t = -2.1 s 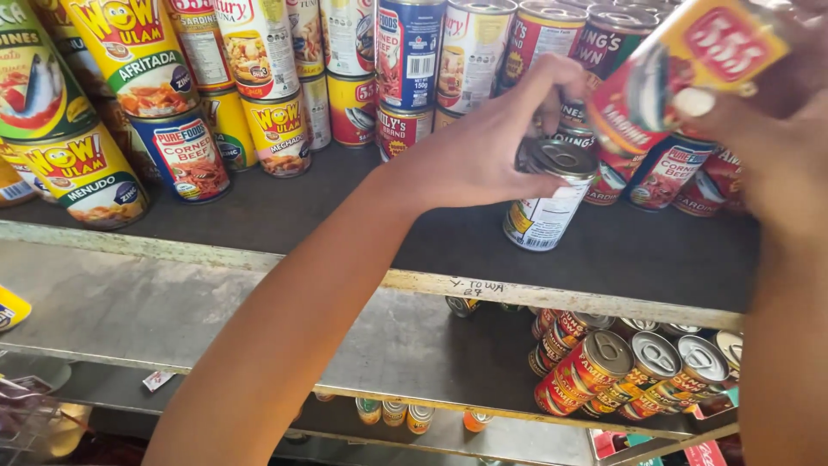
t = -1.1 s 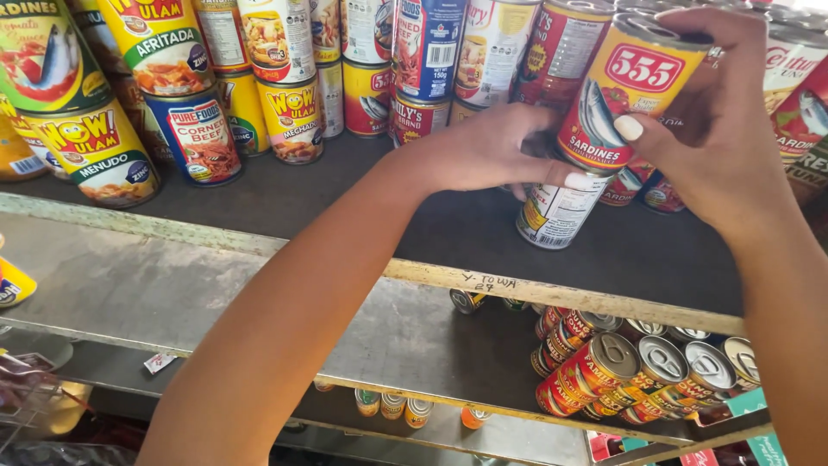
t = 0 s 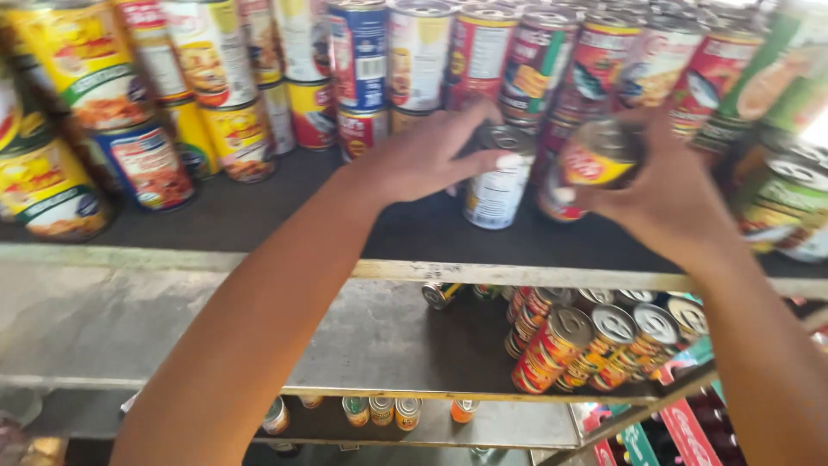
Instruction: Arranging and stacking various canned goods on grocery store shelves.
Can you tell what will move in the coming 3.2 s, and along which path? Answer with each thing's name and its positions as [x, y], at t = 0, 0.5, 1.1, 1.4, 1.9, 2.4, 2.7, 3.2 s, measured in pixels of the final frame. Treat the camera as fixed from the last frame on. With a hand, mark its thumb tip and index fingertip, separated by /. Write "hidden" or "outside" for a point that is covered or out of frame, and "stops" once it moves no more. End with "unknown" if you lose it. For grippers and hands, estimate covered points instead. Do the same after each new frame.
yellow and red 555 sardines can: [589, 168] [571, 200] stops
green Fresca sardines can: [783, 205] [763, 203] [750, 208] [749, 202] [717, 205] [647, 193] [676, 85] [603, 96]
left hand: [505, 159]/[494, 128] [504, 162]/[493, 127] [502, 177]/[490, 124] stops
right hand: [576, 196]/[614, 127] [771, 167]/[814, 174] [739, 190]/[785, 176] [731, 214]/[769, 164] [707, 213]/[704, 145] [641, 216]/[676, 134] [643, 103]/[722, 17] [586, 124]/[642, 35]

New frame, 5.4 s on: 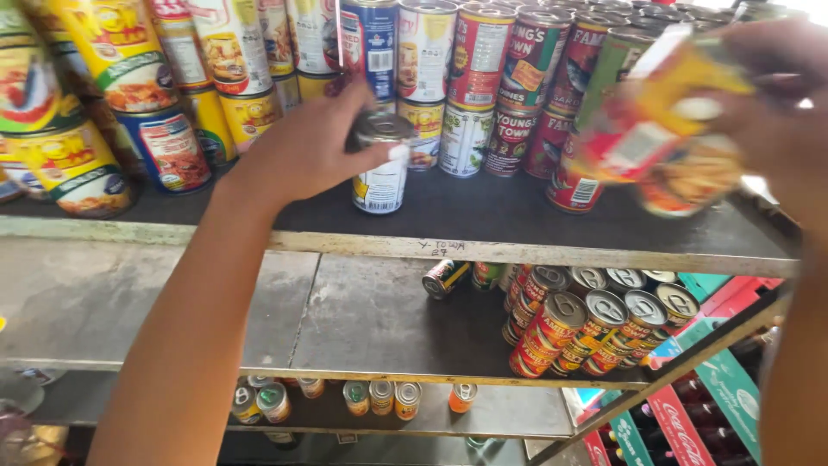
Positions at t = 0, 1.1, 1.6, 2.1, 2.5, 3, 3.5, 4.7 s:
yellow and red 555 sardines can: [576, 184] [576, 184] [576, 184] [576, 184] [576, 184] [576, 184] [589, 179] [729, 181]
green Fresca sardines can: [611, 84] [611, 84] [611, 84] [611, 84] [611, 84] [611, 84] [624, 91] [786, 100]
yellow and red 555 sardines can: [653, 114] [463, 187] [463, 187] [463, 187] [463, 187] [459, 191] [466, 190] [494, 181]
white Century Tuna can: [692, 175] [514, 189] [530, 69] [475, 87] [486, 76] [477, 85] [476, 85] [496, 85]
left hand: [393, 150]/[373, 99] [505, 177]/[497, 103] [544, 72]/[517, 1] [494, 98]/outside [498, 117]/outside [485, 151]/[441, 1] [480, 152]/[432, 15] [499, 167]/[460, 88]
right hand: [690, 96]/[706, 50] [506, 209]/[530, 141] [506, 203]/[518, 142] [497, 216]/[488, 157] [488, 216]/[478, 158] [470, 199]/[474, 149] [597, 164]/[623, 133] [712, 179]/[766, 172]

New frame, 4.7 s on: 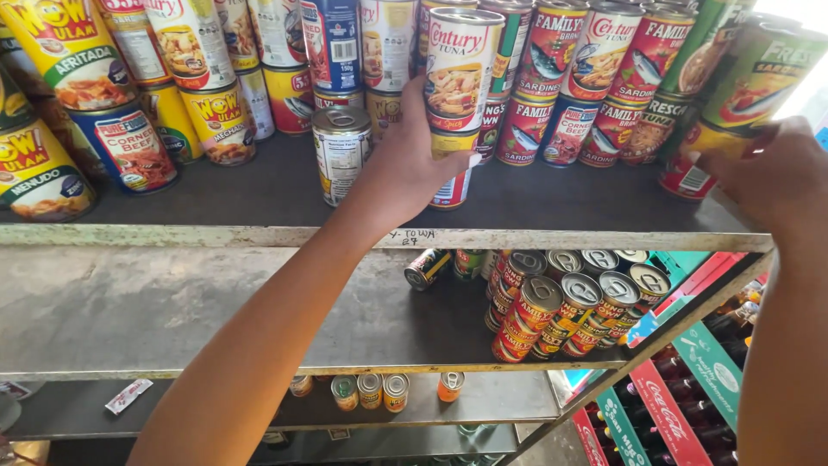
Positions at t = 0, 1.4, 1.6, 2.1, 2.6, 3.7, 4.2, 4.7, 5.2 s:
white Young's Town mackerel can: [343, 155] [343, 155] [343, 155] [343, 155] [343, 155] [343, 155] [343, 155] [365, 161] [387, 167]
yellow and red 555 sardines can: [702, 160] [733, 148] [733, 148] [736, 147] [736, 151] [748, 154] [739, 151] [739, 151] hidden
green Fresca sardines can: [761, 75] [796, 64] [792, 65] [794, 67] [795, 68] [803, 72] [817, 62] hidden hidden
yellow and red 555 sardines can: [452, 168] [474, 163] [528, 165] [654, 163] [676, 159] [706, 149] [701, 144] [701, 144] hidden
white Century Tuna can: [459, 70] [485, 64] [551, 67] [716, 74] [731, 70] [752, 65] [742, 65] [742, 65] hidden
left hand: [469, 155]/[427, 75] [490, 145]/[461, 102] [552, 148]/[518, 105] [689, 146]/[647, 97] [704, 143]/[654, 90] [710, 147]/[683, 141] [688, 145]/[691, 120] [404, 68]/[385, 10] [359, 136]/[357, 154]
right hand: [694, 160]/[748, 151] [706, 146]/[772, 130] [707, 144]/[787, 128] [726, 139]/[782, 128] [754, 124]/[779, 125] [728, 140]/[804, 132] [784, 133]/[814, 134] [564, 128]/[574, 109] [399, 192]/[401, 143]

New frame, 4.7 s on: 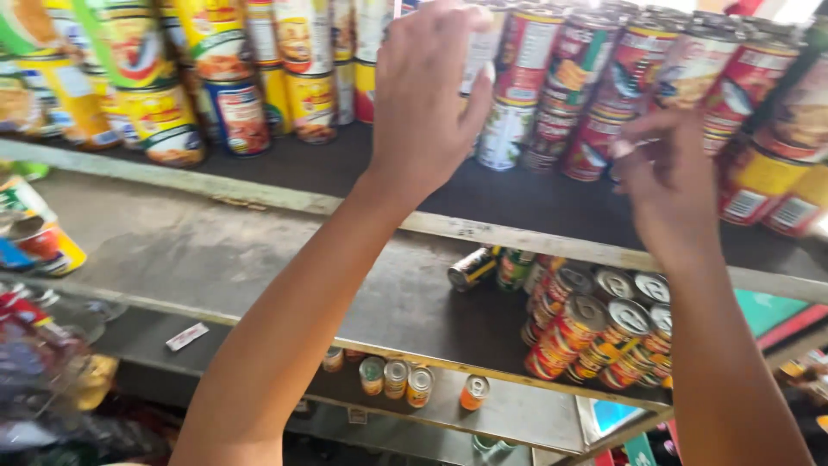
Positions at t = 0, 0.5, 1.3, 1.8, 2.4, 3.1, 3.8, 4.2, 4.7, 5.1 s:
white Young's Town mackerel can: [435, 154] [447, 164] [469, 163] [467, 176] [470, 175] [537, 125] [558, 97] [519, 89] [585, 92] [581, 162]
white Century Tuna can: [303, 34] [303, 34] [304, 7] [487, 73] [497, 75] [435, 137] [486, 172] [487, 171] [488, 163] [486, 149]
left hand: [487, 71]/[482, 19] [430, 130]/[423, 148] [331, 35]/[292, 0] [488, 83]/outside [497, 128]/[468, 52] [445, 172]/[419, 123] [481, 213]/[487, 152] [484, 212]/[491, 149] [485, 209]/[481, 148] [486, 186]/[469, 140]
right hand: [628, 149]/[642, 131] [458, 187]/[467, 143] [462, 183]/[483, 138] [460, 187]/[483, 152] [461, 186]/[492, 138] [513, 152]/[552, 112] [544, 112]/[582, 69] [501, 103]/[520, 69] [562, 118]/[597, 74] [560, 181]/[612, 137]

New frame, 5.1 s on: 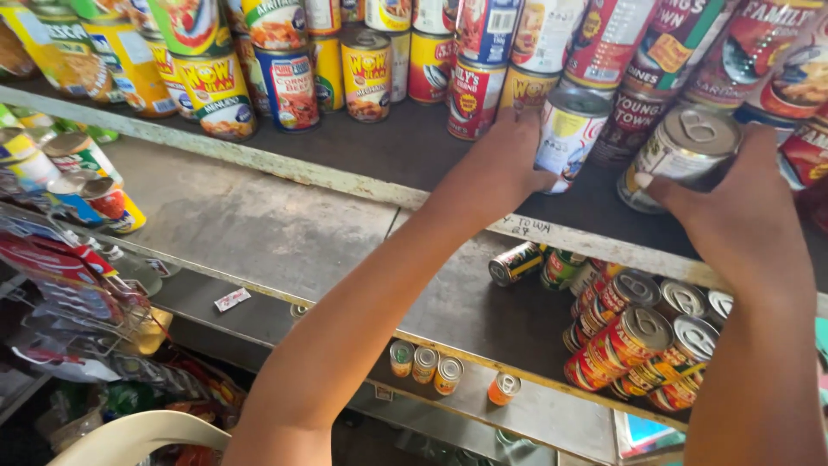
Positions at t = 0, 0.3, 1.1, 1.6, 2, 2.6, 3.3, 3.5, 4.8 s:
white Young's Town mackerel can: [678, 158] [670, 165] [640, 169] [640, 183] [649, 174] [796, 129] [778, 95] [760, 86] [752, 91]
yellow Wow Ulam Mechado can: [366, 78] hidden hidden [737, 82] [752, 67] [699, 148] [677, 188] stops
left hand: [555, 179]/[539, 125] [440, 69]/[417, 24] unknown
right hand: [649, 180]/[723, 129] [652, 182]/[711, 155] [631, 205]/[685, 169] [629, 207]/[688, 166] [633, 201]/[689, 162] [738, 164]/outside [756, 139]/[815, 79] [744, 135]/[772, 85] [701, 157]/[762, 84]

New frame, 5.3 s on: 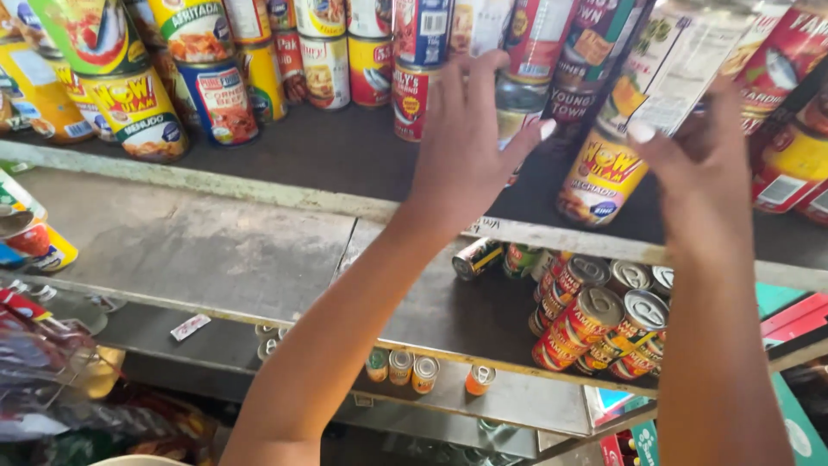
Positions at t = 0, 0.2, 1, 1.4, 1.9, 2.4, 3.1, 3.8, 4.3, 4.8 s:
white Young's Town mackerel can: [673, 67] [683, 27] [521, 35] [521, 38] [543, 11] [438, 147] [473, 136] stops
white Century Tuna can: [517, 123] [520, 120] [493, 137] [490, 139] [427, 68] [439, 49] [478, 42] [614, 53] [678, 61] [674, 63]
left hand: [537, 127]/[504, 59] [532, 140]/[504, 52] [510, 117]/[489, 74] [509, 114]/[487, 77] [460, 76]/[422, 23] [477, 29]/[438, 15] [503, 68]/outside [612, 78]/outside [670, 94]/outside [671, 102]/[636, 20]
right hand: [635, 139]/[686, 67] [633, 81]/[694, 21] [521, 88]/[574, 9] [520, 92]/[561, 10] [532, 61]/outside [446, 183]/[483, 109] [474, 177]/[507, 116] [578, 195]/[608, 132] [585, 192]/[603, 138] [582, 191]/[606, 128]

